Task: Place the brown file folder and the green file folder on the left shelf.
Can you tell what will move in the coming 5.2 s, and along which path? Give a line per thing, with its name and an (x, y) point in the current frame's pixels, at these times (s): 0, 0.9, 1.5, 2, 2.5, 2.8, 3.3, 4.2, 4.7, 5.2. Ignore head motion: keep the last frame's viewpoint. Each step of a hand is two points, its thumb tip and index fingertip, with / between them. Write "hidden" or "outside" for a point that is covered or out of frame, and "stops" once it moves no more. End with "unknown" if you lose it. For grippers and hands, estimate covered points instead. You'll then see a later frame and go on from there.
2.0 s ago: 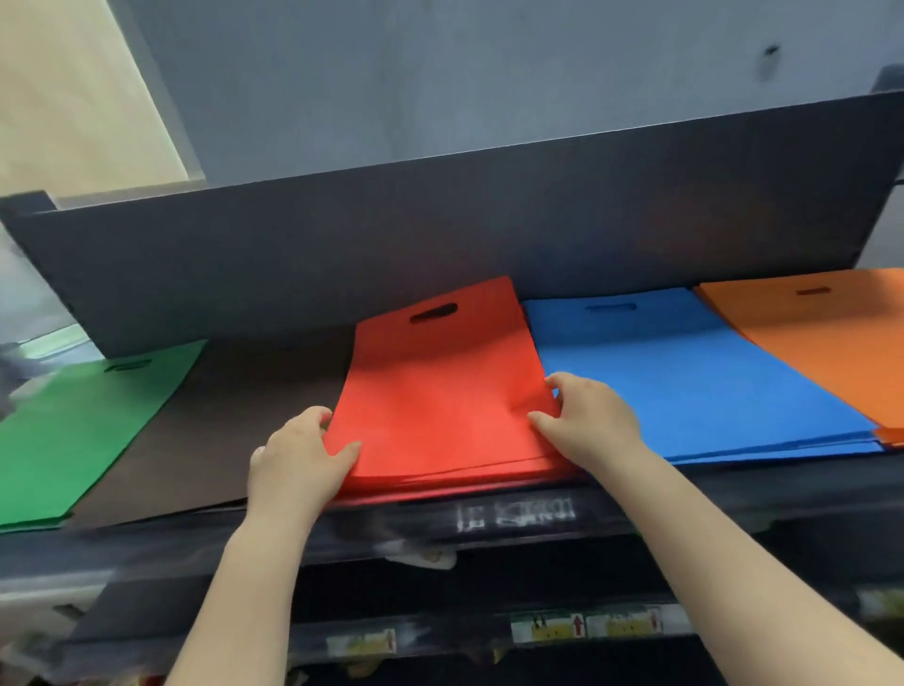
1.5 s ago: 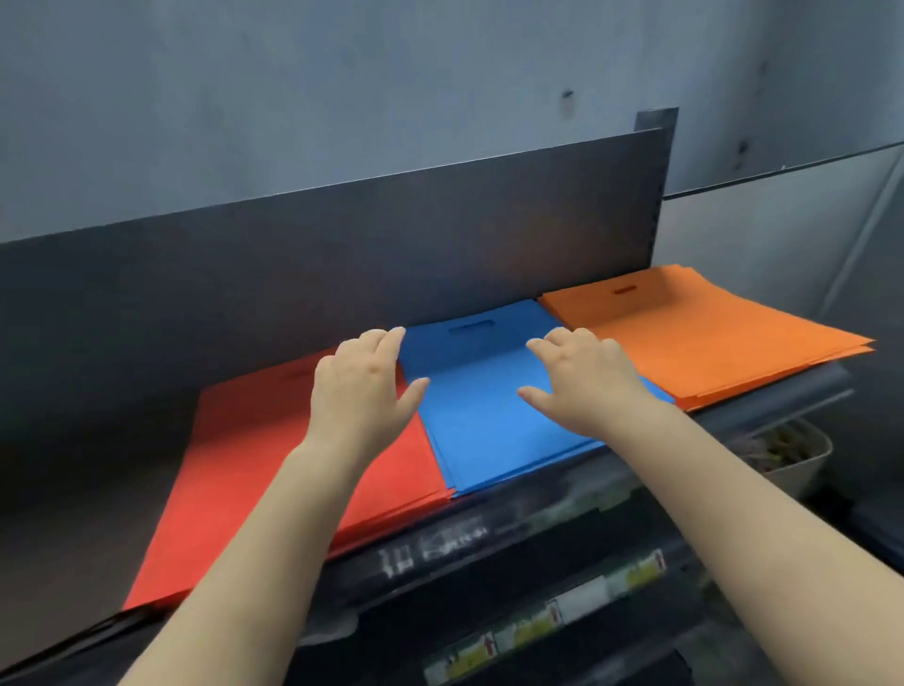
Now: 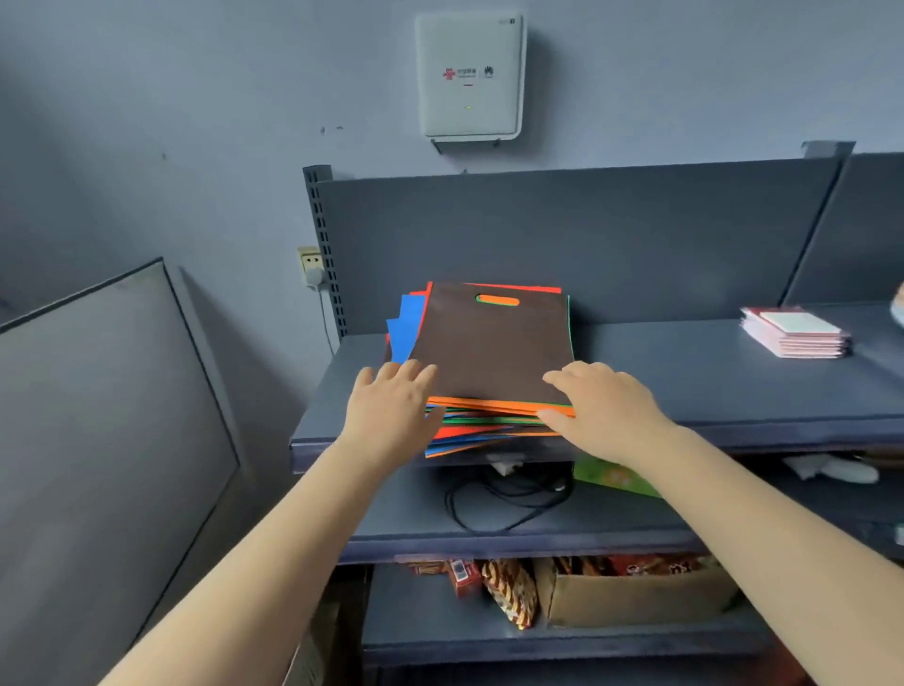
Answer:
brown file folder bag: (494, 344) (544, 343) (538, 329) (453, 305) (308, 368) outside hidden hidden hidden hidden
green file folder bag: hidden (445, 341) (435, 354) (330, 303) outside hidden hidden hidden hidden hidden
left hand: (439, 400)/(431, 362) (475, 368)/(471, 367) (383, 369)/(381, 368) (291, 367)/(292, 368) outside unknown
right hand: (534, 404)/(540, 368) (610, 371)/(618, 379) (612, 350)/(607, 335) (542, 352)/(537, 332) (439, 422)/(435, 401) outside unknown

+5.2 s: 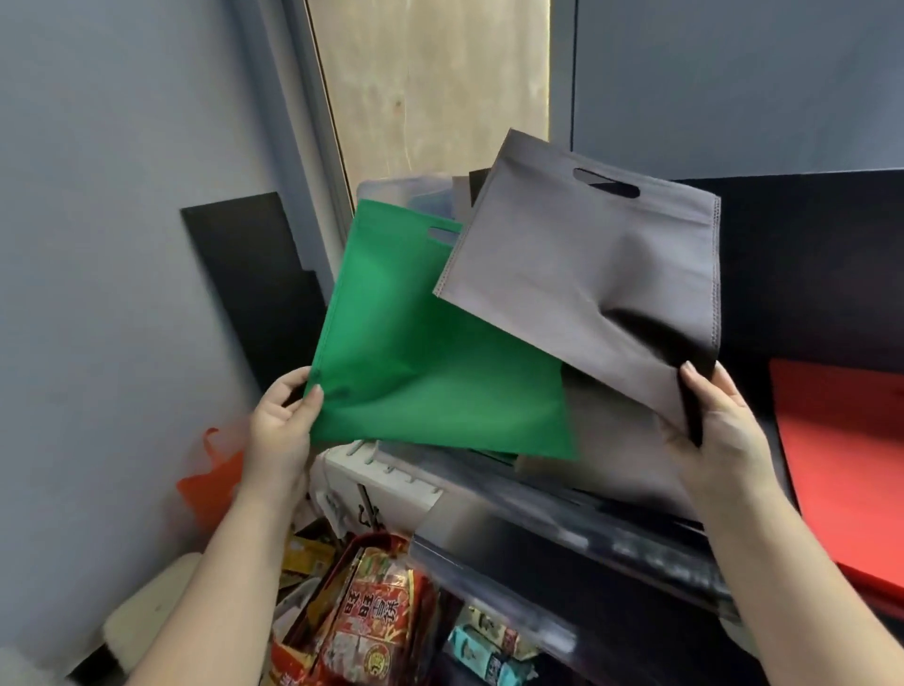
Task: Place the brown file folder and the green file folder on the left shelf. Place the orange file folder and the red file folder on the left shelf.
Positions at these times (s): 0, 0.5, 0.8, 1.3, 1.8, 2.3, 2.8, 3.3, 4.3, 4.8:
brown file folder bag: (593, 276) (607, 292) (616, 305) (644, 427) (655, 432) (655, 432) hidden hidden hidden hidden
green file folder bag: (424, 347) (460, 382) (447, 379) (447, 379) (447, 379) hidden hidden hidden hidden hidden
left hand: (316, 390)/(317, 370) (364, 384)/(369, 377) (381, 377)/(372, 362) (515, 413)/(523, 402) (634, 449)/(635, 419) outside unknown
right hand: (671, 363)/(678, 346) (670, 358)/(663, 338) (673, 375)/(665, 353) (728, 461)/(749, 444) (832, 511)/(853, 492) unknown

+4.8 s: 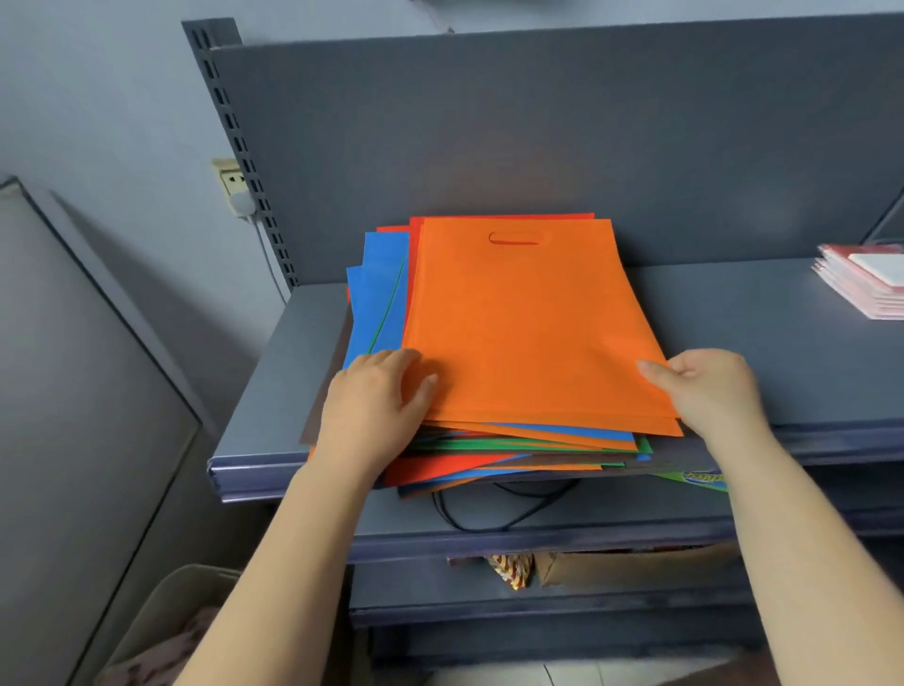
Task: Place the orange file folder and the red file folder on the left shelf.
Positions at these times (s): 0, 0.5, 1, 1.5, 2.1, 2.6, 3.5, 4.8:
bunch of orange file folder bags: (525, 325) (542, 321) (545, 329) (562, 319) (583, 259) (549, 325) (563, 369) hidden
red file folder bag: (414, 283) (414, 283) (414, 283) (414, 283) (414, 283) (429, 333) (428, 389) hidden
left hand: (430, 370)/(417, 353) (428, 366)/(404, 362) (440, 365)/(440, 350) (416, 356)/(435, 354) (472, 416)/(477, 378) (378, 380)/(365, 349) (371, 442)/(386, 411) unknown
right hand: (639, 356)/(664, 389) (666, 354)/(667, 369) (613, 370)/(626, 337) (564, 403)/(552, 397) (636, 283)/(666, 337) (613, 354)/(597, 344) (687, 398)/(678, 394) unknown

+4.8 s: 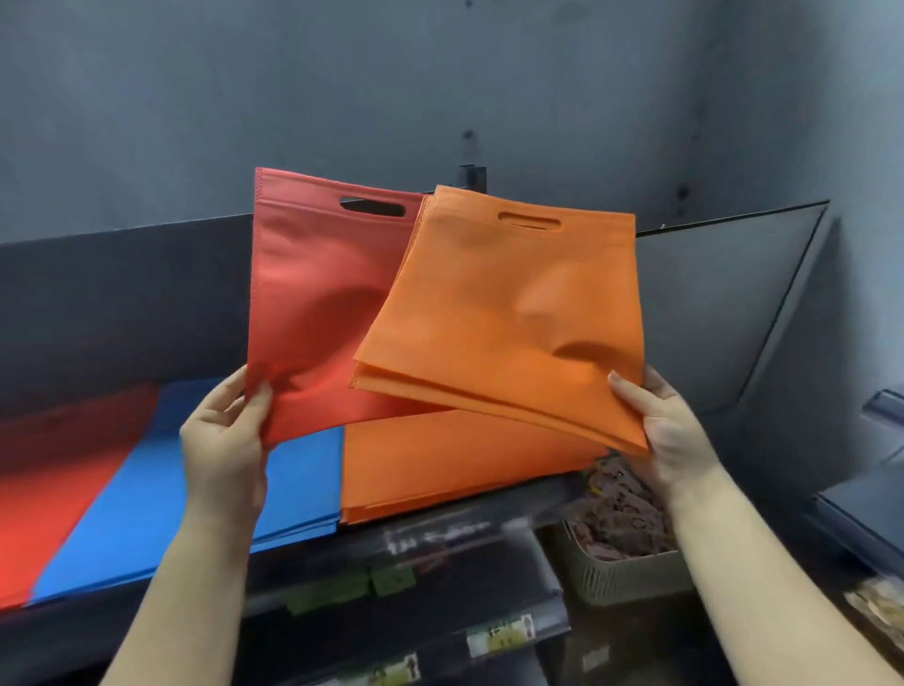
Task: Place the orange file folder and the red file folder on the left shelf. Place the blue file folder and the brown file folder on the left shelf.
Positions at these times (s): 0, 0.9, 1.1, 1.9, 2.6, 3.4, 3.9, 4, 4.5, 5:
bunch of orange file folder bags: (516, 318) (456, 407) (462, 398) stops
red file folder bag: (332, 304) (148, 466) (77, 499) (24, 482) (150, 456) (150, 456) hidden hidden hidden hidden
left hand: (266, 380)/(265, 359) outside outside outside outside (519, 512)/(513, 446) outside/(900, 425) outside outside outside
right hand: (611, 375)/(598, 353) (512, 416)/(533, 376) (337, 469)/(356, 439) outside/(11, 517) (22, 520)/(74, 466) (619, 561)/(650, 502) outside outside outside outside

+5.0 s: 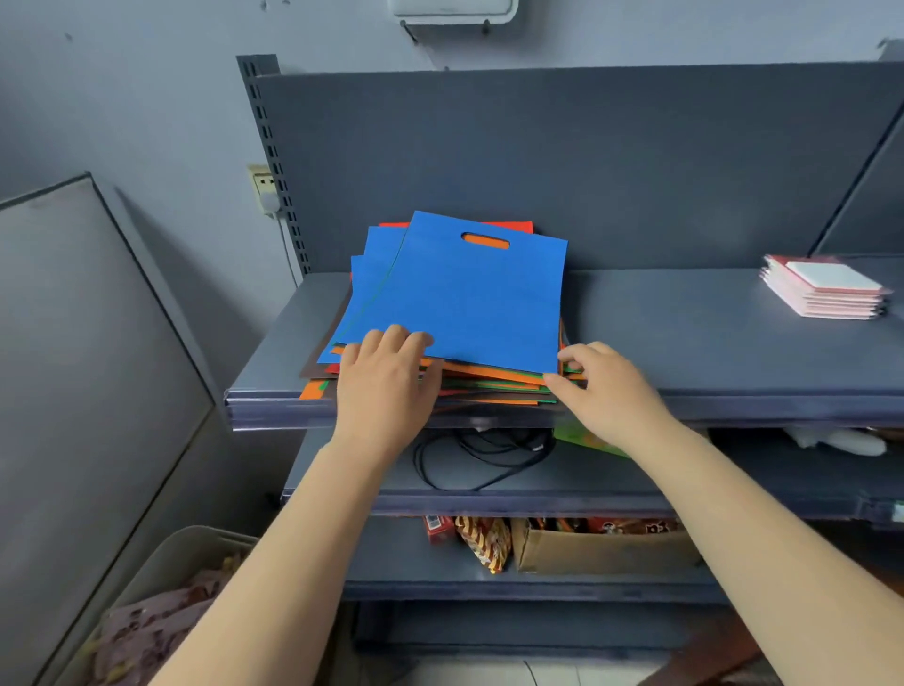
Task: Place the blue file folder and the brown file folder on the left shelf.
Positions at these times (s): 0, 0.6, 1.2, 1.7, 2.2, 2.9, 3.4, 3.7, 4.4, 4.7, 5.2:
blue file folder bag: (466, 297) (477, 292) (528, 292) (522, 270) (487, 236) (450, 305) (383, 328) (135, 395) hidden hidden hidden
brown file folder bag: hidden (371, 308) (402, 294) (394, 307) (322, 264) (330, 415) (209, 462) outside hidden hidden hidden
left hand: (434, 363)/(422, 343) (474, 361)/(474, 332) (381, 329)/(353, 329) (341, 300)/(335, 304) (210, 304)/(228, 301) (298, 438)/(291, 437) (92, 499)/(122, 462) unknown
right hand: (543, 369)/(553, 353) (547, 335)/(562, 339) (623, 338)/(621, 328) (619, 328)/(620, 304) (588, 305)/(585, 280) (574, 352)/(570, 327) (521, 376)/(512, 351) (347, 457)/(332, 441) unknown

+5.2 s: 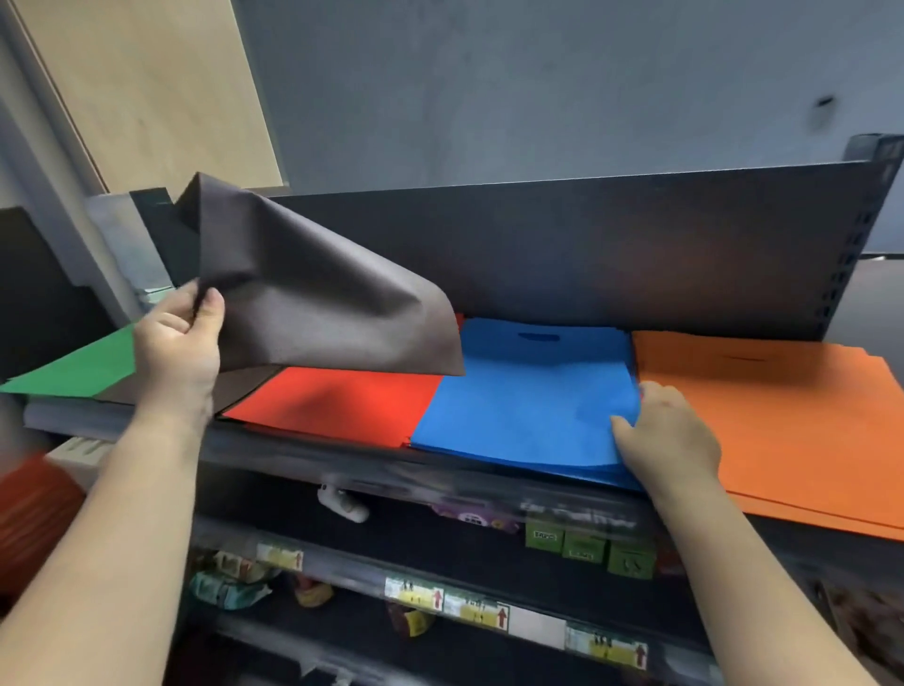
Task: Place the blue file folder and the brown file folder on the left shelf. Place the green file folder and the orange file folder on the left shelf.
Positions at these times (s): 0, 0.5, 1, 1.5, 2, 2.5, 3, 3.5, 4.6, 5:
blue file folder bag: (530, 396) (571, 371) (571, 371) (571, 371) (571, 371) (571, 371) (571, 371) (571, 371) hidden hidden
brown file folder bag: (318, 290) (273, 313) (154, 419) (185, 349) (234, 364) (249, 374) (249, 374) hidden hidden hidden
left hand: (211, 289)/(214, 283) (140, 316)/(155, 300) (19, 447)/(31, 432) (85, 370)/(85, 371) (157, 366)/(149, 369) (201, 342)/(216, 316) (377, 391)/(404, 342) (823, 626)/(879, 552) unknown
right hand: (621, 413)/(641, 398) (424, 307)/(393, 359) (249, 406)/(255, 415) (261, 348)/(267, 353) (295, 350)/(304, 348) (269, 360)/(285, 340) (400, 443)/(444, 408) outside unknown

